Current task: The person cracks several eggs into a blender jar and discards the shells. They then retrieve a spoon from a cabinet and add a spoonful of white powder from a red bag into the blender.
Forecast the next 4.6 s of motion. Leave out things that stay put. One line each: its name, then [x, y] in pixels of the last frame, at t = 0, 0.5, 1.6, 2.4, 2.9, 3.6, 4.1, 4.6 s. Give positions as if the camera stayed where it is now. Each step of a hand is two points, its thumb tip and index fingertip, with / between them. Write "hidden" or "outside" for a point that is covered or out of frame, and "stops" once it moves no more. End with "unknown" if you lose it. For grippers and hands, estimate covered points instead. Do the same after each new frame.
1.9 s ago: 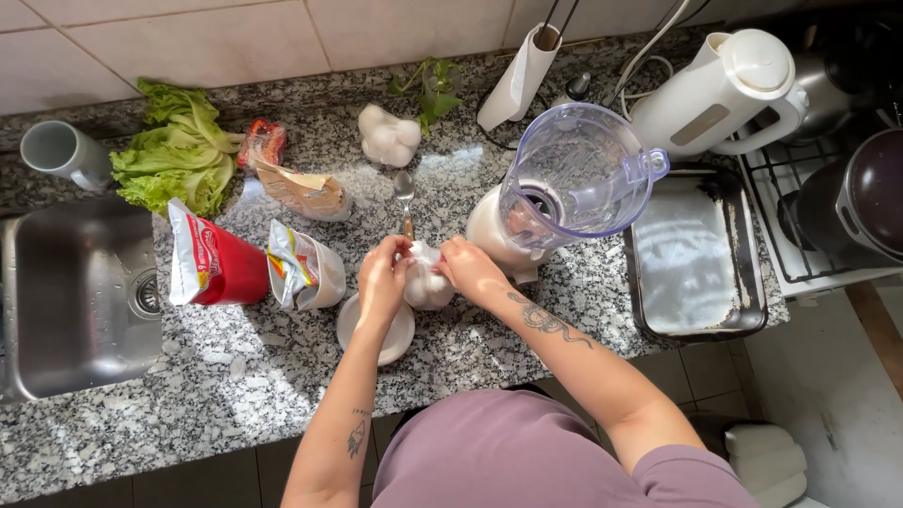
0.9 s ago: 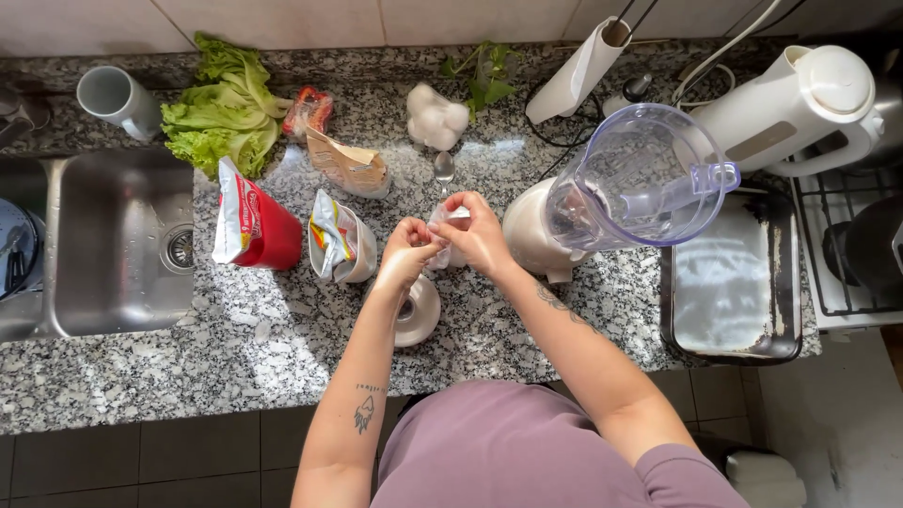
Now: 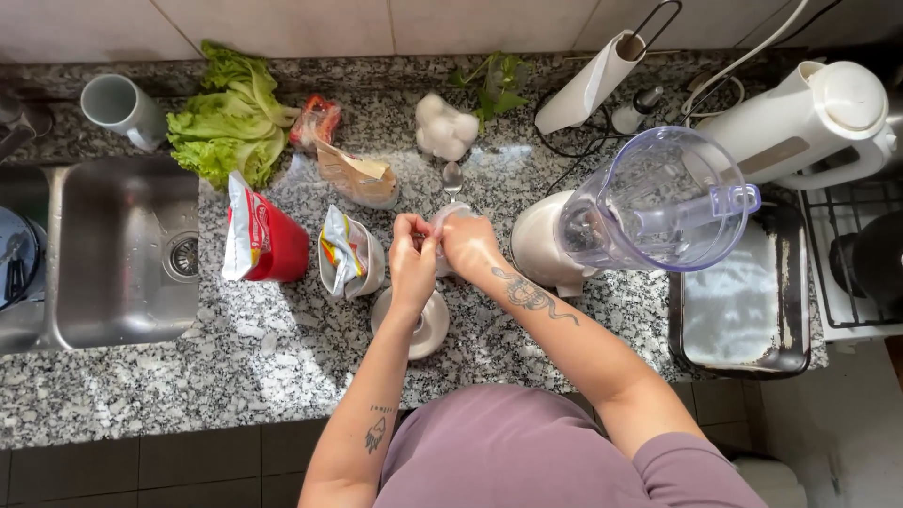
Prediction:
open clear plastic bag of eggs: [449, 237] [468, 236] [472, 244] stops
white egg: hidden [523, 294] [663, 294] [789, 189] [752, 176] [751, 184] [744, 193] [763, 213]
left hand: [431, 228]/[423, 234] [445, 227]/[437, 224] [493, 253]/[458, 231] [743, 208]/[770, 145] [708, 197]/[730, 144] [683, 203]/[741, 148] [688, 215]/[744, 152] [714, 234]/[739, 156]
right hand: [448, 243]/[449, 240] [500, 315]/[516, 272] [663, 285]/[652, 278] [744, 216]/[764, 143] [719, 201]/[740, 136] [757, 195]/[771, 136] [775, 213]/[840, 125] [729, 231]/[772, 126]

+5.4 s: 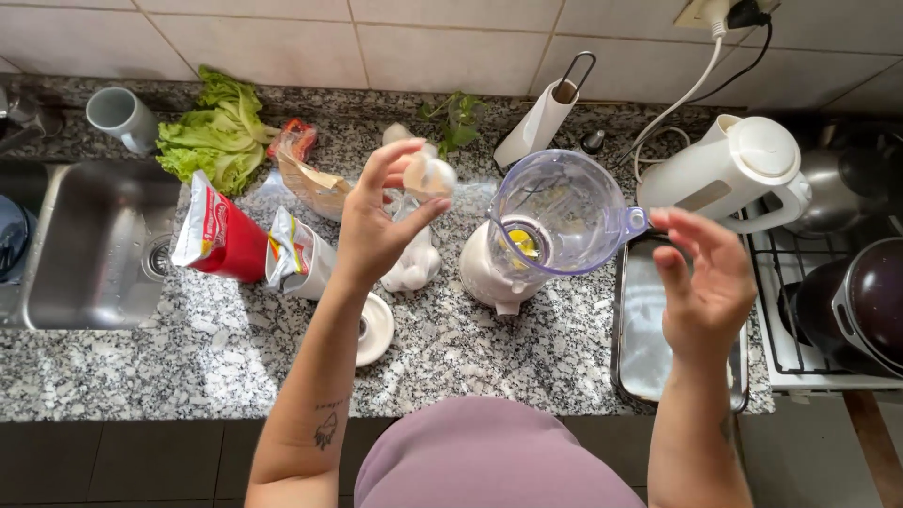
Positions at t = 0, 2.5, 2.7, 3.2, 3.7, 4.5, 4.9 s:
white egg: [429, 176] [465, 223] stops
white blender with clear jar: [536, 237] [536, 237] [536, 237] [526, 244] [548, 211] [556, 215] [556, 215]
right hand: [659, 254]/[672, 222] outside [694, 125]/[660, 123] [668, 200]/[607, 227] [658, 142]/[634, 179] [559, 97]/[561, 87] [551, 96]/[549, 85]

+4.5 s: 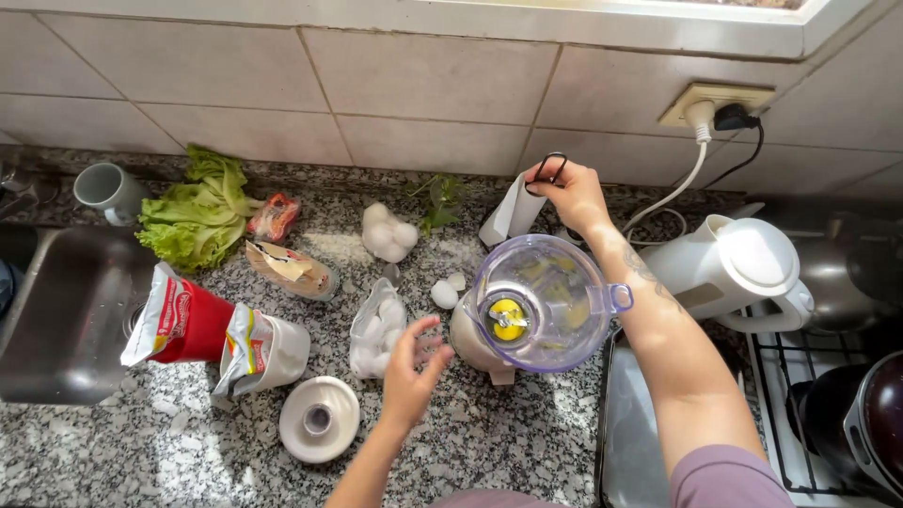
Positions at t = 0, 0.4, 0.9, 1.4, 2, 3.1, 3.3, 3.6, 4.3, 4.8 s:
knotted plastic bag of eggs: [388, 233] [383, 226] [350, 249] stops
white egg: [444, 294] [444, 294] [444, 294] [444, 294] [444, 294] [444, 294] [444, 294] [440, 309] [315, 430] [221, 455]
paper towel roll on wire holder: [516, 210] [511, 206] [509, 204] [498, 204] [409, 201] [424, 201] stops
green herb sprig: [439, 200] [439, 200] [436, 197] [441, 197] hidden [346, 195] stops
left hand: [455, 345]/[436, 316] [412, 244]/[404, 218] [430, 222]/[418, 182] [443, 212]/[439, 173] [358, 211]/[353, 173] [375, 350]/[374, 323] [427, 347]/[424, 292] [433, 330]/[437, 296] [308, 469]/[292, 427] [213, 490]/[186, 448]
right hand: [529, 186]/[530, 179] [522, 184]/[520, 174] [521, 180]/[519, 172] [509, 179]/[507, 173] [417, 178]/[408, 166] [598, 266]/[595, 264] [585, 357]/[582, 358] [537, 439]/[537, 422] [444, 278]/[449, 258] [351, 314]/[358, 284]

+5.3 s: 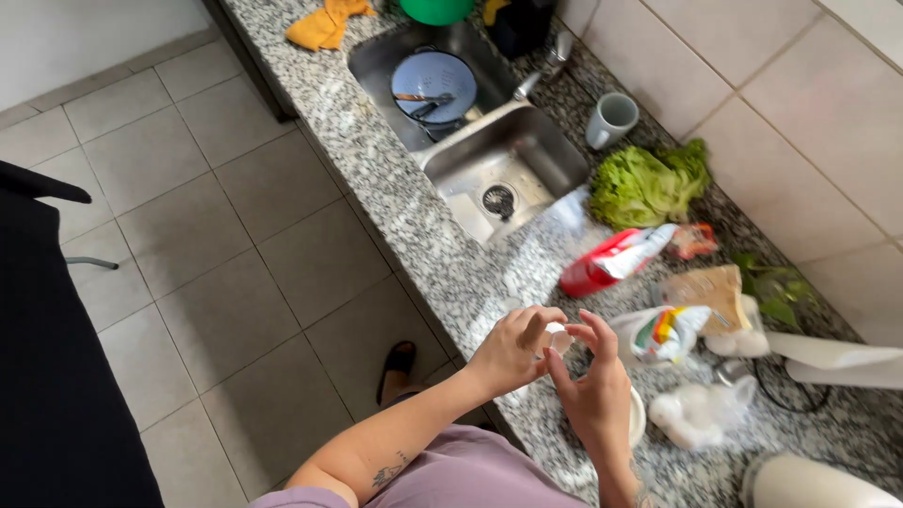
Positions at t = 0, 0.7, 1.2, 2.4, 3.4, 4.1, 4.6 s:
white egg: [556, 337] [469, 206] [477, 169] [434, 130] [408, 321] outside outside
clear glass plate: hidden hidden outside outside [401, 282] outside outside
left hand: [561, 353]/[558, 320] [450, 199]/[452, 169] [408, 64]/[421, 32] outside [382, 260]/[386, 277] [564, 484]/outside outside
right hand: [548, 355]/[583, 314] [459, 156]/[463, 151] [490, 113]/[466, 111] [453, 70]/[435, 66] [401, 294]/[428, 308] outside outside

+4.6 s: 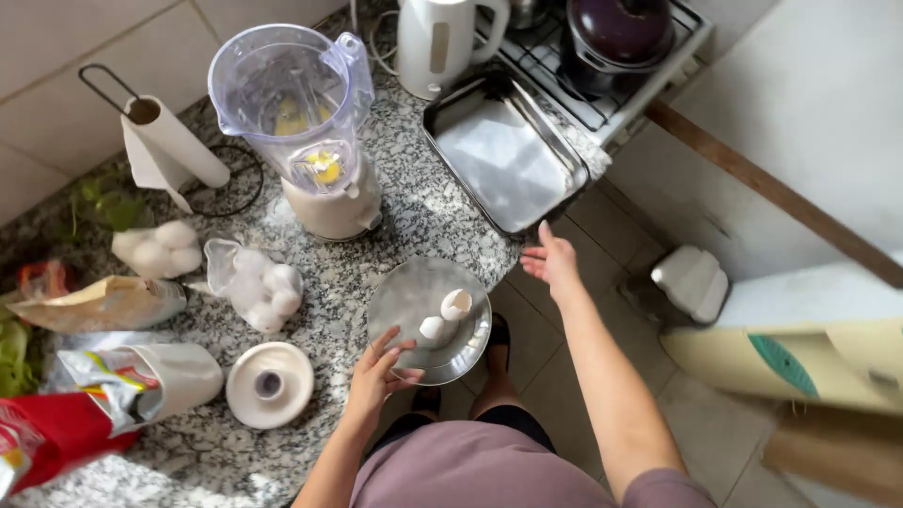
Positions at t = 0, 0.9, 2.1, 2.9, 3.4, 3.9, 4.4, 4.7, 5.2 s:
open clear plastic bag of eggs: [255, 285] [255, 285] [255, 285] [246, 290] [241, 295] [228, 291] [193, 282] [219, 251] [219, 251]
white egg: [456, 303] hidden [508, 158] stops
white egg: hidden hidden hidden hidden hidden hidden [222, 256] [367, 248] [406, 176]
clear glass plate: [429, 320] [494, 176] stops
metal baking tray: [504, 151] [616, 160] outside outside stops
left hand: [398, 353]/[398, 331] [493, 205]/[475, 206] outside outside [305, 308]/[265, 304] [305, 308]/[261, 308] [295, 306]/[248, 306] [313, 310]/[301, 304] [348, 285]/[343, 279]
right hand: [541, 228]/[538, 243] [696, 184]/[722, 190] [307, 445]/[315, 440] [219, 256]/[212, 269] [236, 279]/[217, 281] [244, 301]/[226, 288] [242, 278]/[213, 249] [363, 238]/[347, 235] [397, 191]/[391, 160]

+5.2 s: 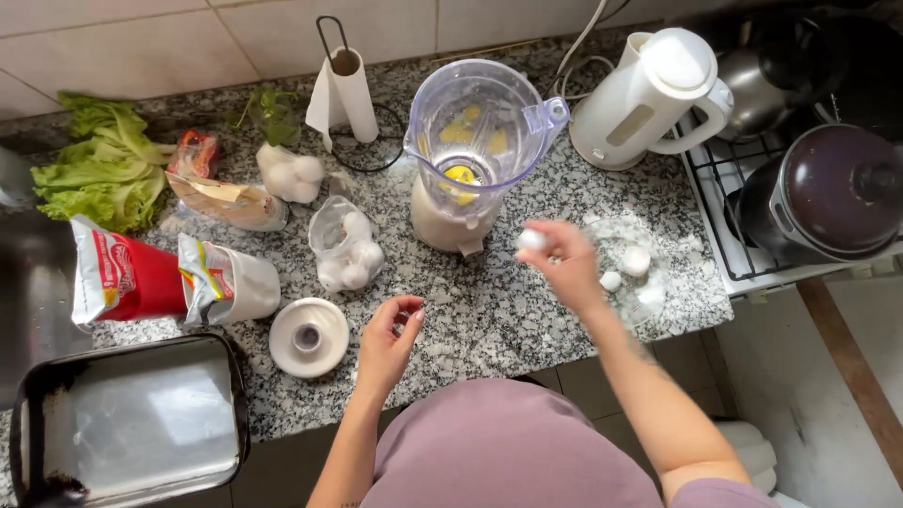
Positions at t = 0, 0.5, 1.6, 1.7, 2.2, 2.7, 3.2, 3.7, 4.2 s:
white egg: [532, 243] [509, 259] [499, 75] [490, 75] [478, 81] [477, 87] [495, 84] [697, 124] [617, 270]
left hand: [423, 312]/[422, 302] [423, 327]/[424, 318] [490, 115]/[499, 45] [483, 117]/[489, 45] [477, 122]/[478, 52] [465, 124]/[477, 60] [474, 113]/[469, 50] [534, 114]/outside [329, 233]/[330, 231]
right hand: [516, 251]/[527, 221] [498, 274]/[504, 252] [495, 120]/[508, 48] [489, 118]/[500, 48] [487, 118]/[492, 56] [491, 119]/[492, 58] [508, 114]/[506, 52] [624, 161]/[656, 86] [597, 281]/[615, 257]

